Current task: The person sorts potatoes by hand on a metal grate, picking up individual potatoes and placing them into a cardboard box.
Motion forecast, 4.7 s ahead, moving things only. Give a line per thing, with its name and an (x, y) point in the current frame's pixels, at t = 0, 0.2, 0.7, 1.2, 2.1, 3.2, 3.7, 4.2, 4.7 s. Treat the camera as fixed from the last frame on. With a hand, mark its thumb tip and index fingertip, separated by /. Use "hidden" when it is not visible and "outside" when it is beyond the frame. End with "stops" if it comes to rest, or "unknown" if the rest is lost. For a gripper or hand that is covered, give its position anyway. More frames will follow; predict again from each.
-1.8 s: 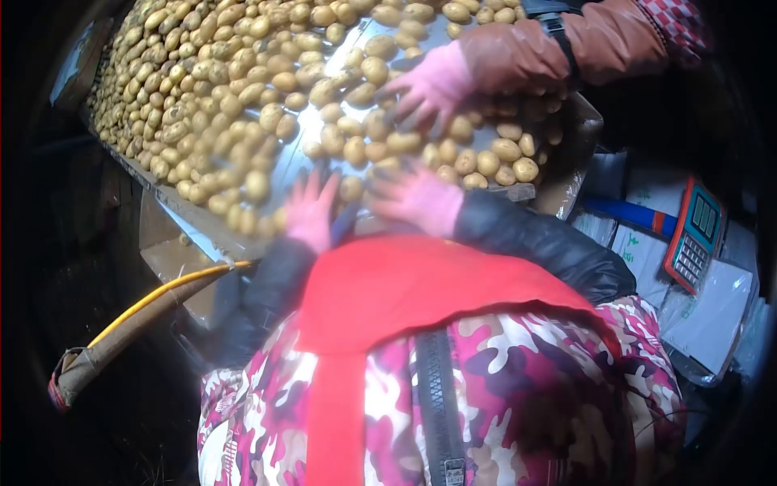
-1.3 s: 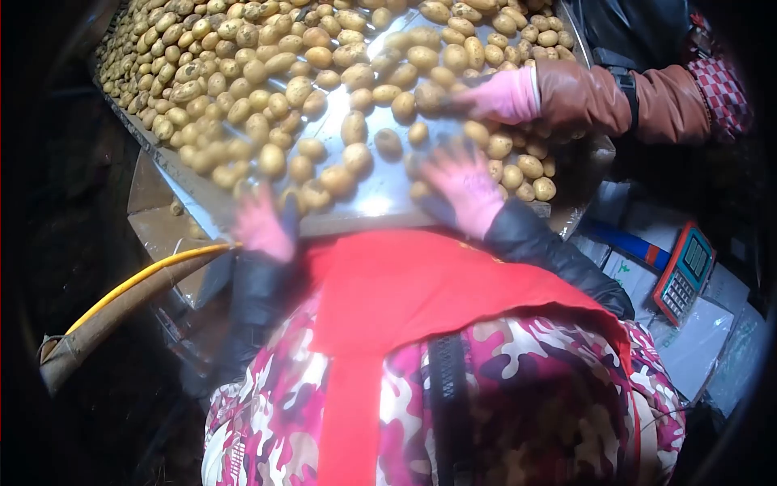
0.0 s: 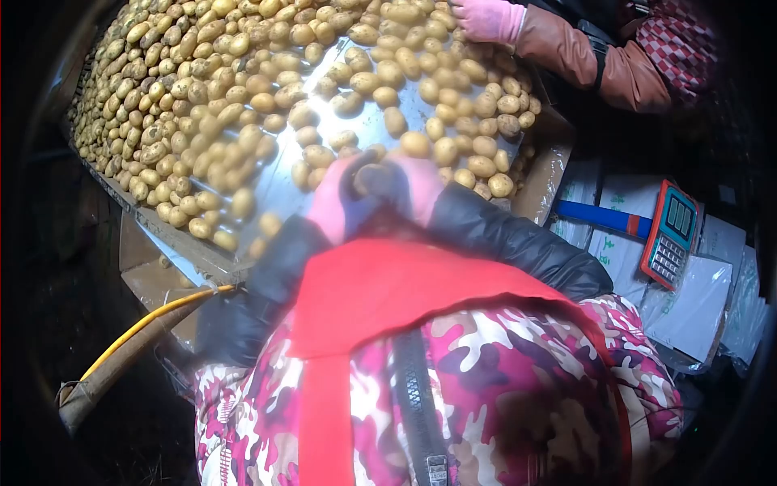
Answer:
round yellow potato: (369, 180) (381, 185) (365, 188) (328, 196) (183, 341) hidden hidden hidden hidden
left hand: (382, 198)/(371, 152) (384, 207)/(373, 155) (383, 196)/(372, 156) (345, 208)/(329, 170) (200, 335)/(207, 321) (257, 327)/(254, 322) (259, 265)/(239, 244) (146, 132)/(126, 138) (224, 126)/(188, 120)
right hand: (363, 174)/(372, 172) (381, 149)/(371, 161) (359, 172)/(350, 174) (323, 171)/(326, 183) (308, 243)/(287, 231) (262, 106)/(252, 78) (240, 152)/(215, 132) (217, 83)/(206, 59) (218, 119)/(200, 94)

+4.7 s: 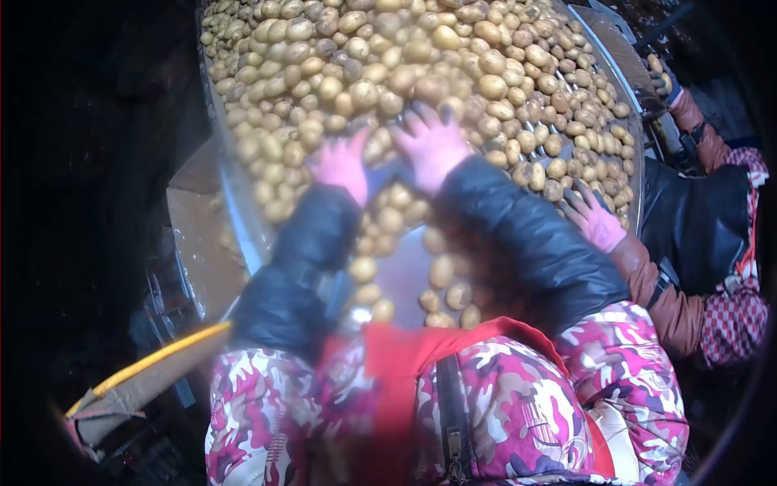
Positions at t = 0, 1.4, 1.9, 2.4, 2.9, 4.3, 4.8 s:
handful of small potatoes: hidden hidden hidden hidden hidden (381, 246) (365, 252)
left hand: (399, 169)/(366, 131) (369, 244)/(353, 209) (361, 249)/(355, 222) (365, 252)/(348, 225) (369, 241)/(353, 211) (388, 243)/(397, 214) (346, 239)/(374, 221)
right hand: (401, 160)/(399, 124) (398, 199)/(398, 185) (321, 140)/(325, 134) (314, 149)/(313, 141) (472, 89)/(469, 86) (405, 182)/(402, 154) (441, 131)/(439, 123)

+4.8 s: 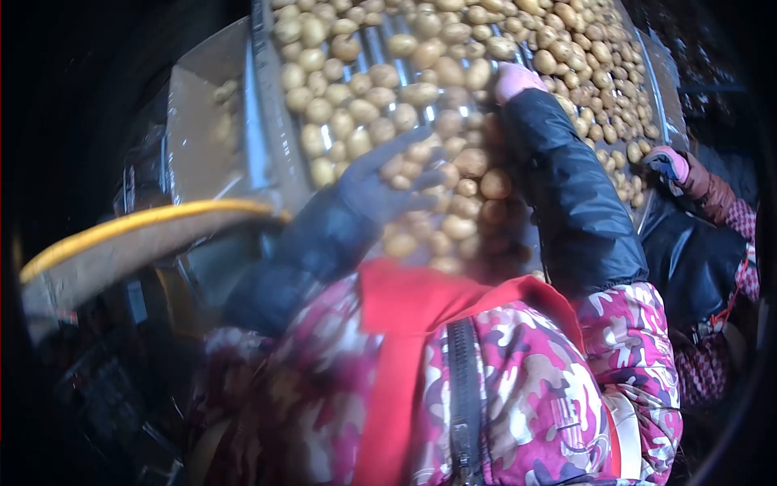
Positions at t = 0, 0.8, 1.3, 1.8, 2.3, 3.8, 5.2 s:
handful of small potatoes: (410, 166) (310, 226) hidden hidden hidden hidden hidden
small yellow potato: hidden hidden hidden (386, 172) (364, 189) (380, 190) hidden
left hand: (396, 146)/(427, 136) (296, 214)/(315, 198) (262, 227)/(275, 213) (359, 161)/(390, 162) (348, 176)/(377, 165) (370, 197)/(374, 166) (325, 252)/(330, 230)
right hand: (502, 78)/(498, 71) (465, 139)/(460, 136) (429, 157)/(414, 169) (415, 195)/(406, 160) (384, 197)/(376, 169) (380, 216)/(372, 176) (426, 251)/(419, 229)

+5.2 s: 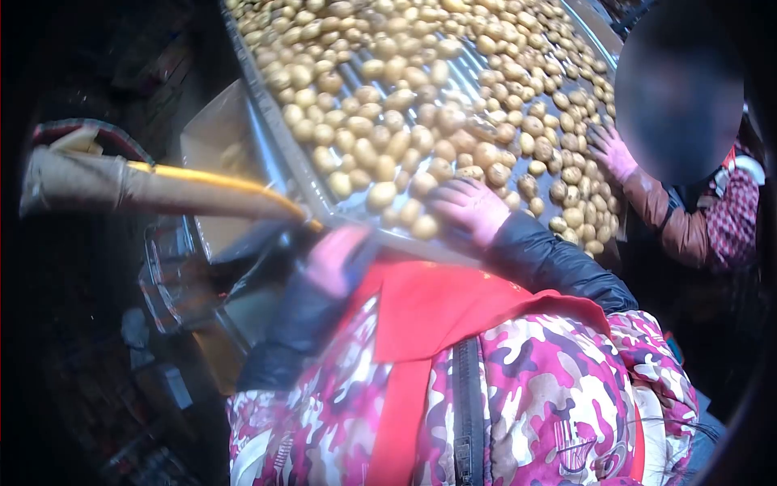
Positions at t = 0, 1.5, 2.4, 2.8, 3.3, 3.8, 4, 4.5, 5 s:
brownish potato: hidden (435, 163) (202, 264) (154, 250) hidden hidden hidden hidden hidden
left hand: (365, 238)/(365, 217) (418, 173)/(420, 153) (232, 258)/(235, 254) (207, 263)/(210, 260) (374, 182)/(360, 151) (409, 193)/(400, 156) (393, 194)/(384, 163) (390, 186)/(384, 158) (392, 187)/(384, 160)
right hand: (453, 216)/(440, 198) (440, 172)/(443, 137) (424, 233)/(418, 211) (424, 242)/(415, 215) (503, 130)/(510, 112) (410, 125)/(413, 95) (450, 186)/(437, 162) (473, 101)/(467, 97) (471, 119)/(468, 109)

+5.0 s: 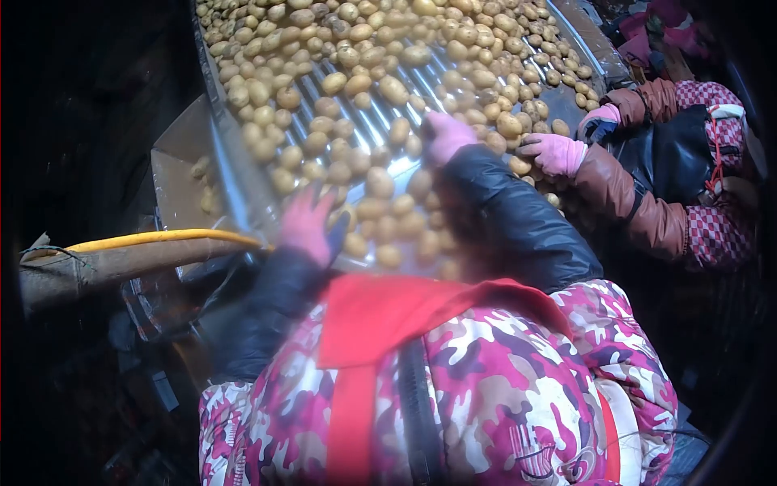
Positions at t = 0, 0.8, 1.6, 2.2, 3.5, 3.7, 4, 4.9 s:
left hand: (341, 218)/(333, 191) (347, 223)/(339, 191) (349, 220)/(341, 188) (349, 217)/(341, 187) (352, 215)/(340, 184) (349, 218)/(339, 187) (347, 216)/(338, 188) (364, 170)/(390, 176)
right hand: (426, 141)/(424, 129) (457, 141)/(450, 129) (478, 84)/(469, 68) (485, 97)/(486, 87) (500, 115)/(505, 109) (504, 110)/(509, 101) (446, 88)/(444, 80) (424, 141)/(415, 113)

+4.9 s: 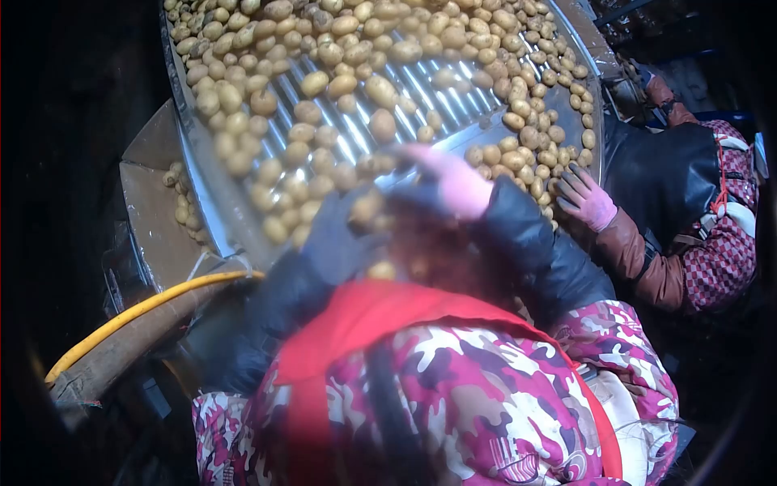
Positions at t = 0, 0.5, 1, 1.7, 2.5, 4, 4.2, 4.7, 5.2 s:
handful of small potatoes: (368, 211) (356, 247) (365, 244) (352, 225) (291, 273) hidden hidden hidden hidden
oval yellow potato: hidden hidden hidden hidden hidden hidden hidden (271, 320) (288, 297)
left hand: (343, 202)/(371, 200) (346, 215)/(376, 221) (348, 209)/(381, 207) (333, 205)/(368, 200) (265, 257)/(298, 245) (345, 253)/(358, 219) (332, 291)/(327, 251) (258, 300)/(274, 294) (298, 307)/(294, 273)
right hand: (408, 170)/(400, 135) (418, 138)/(415, 125) (384, 213)/(376, 187) (390, 180)/(392, 157) (414, 210)/(413, 189) (439, 190)/(438, 176) (412, 197)/(418, 183) (337, 228)/(332, 238) (288, 293)/(293, 295)

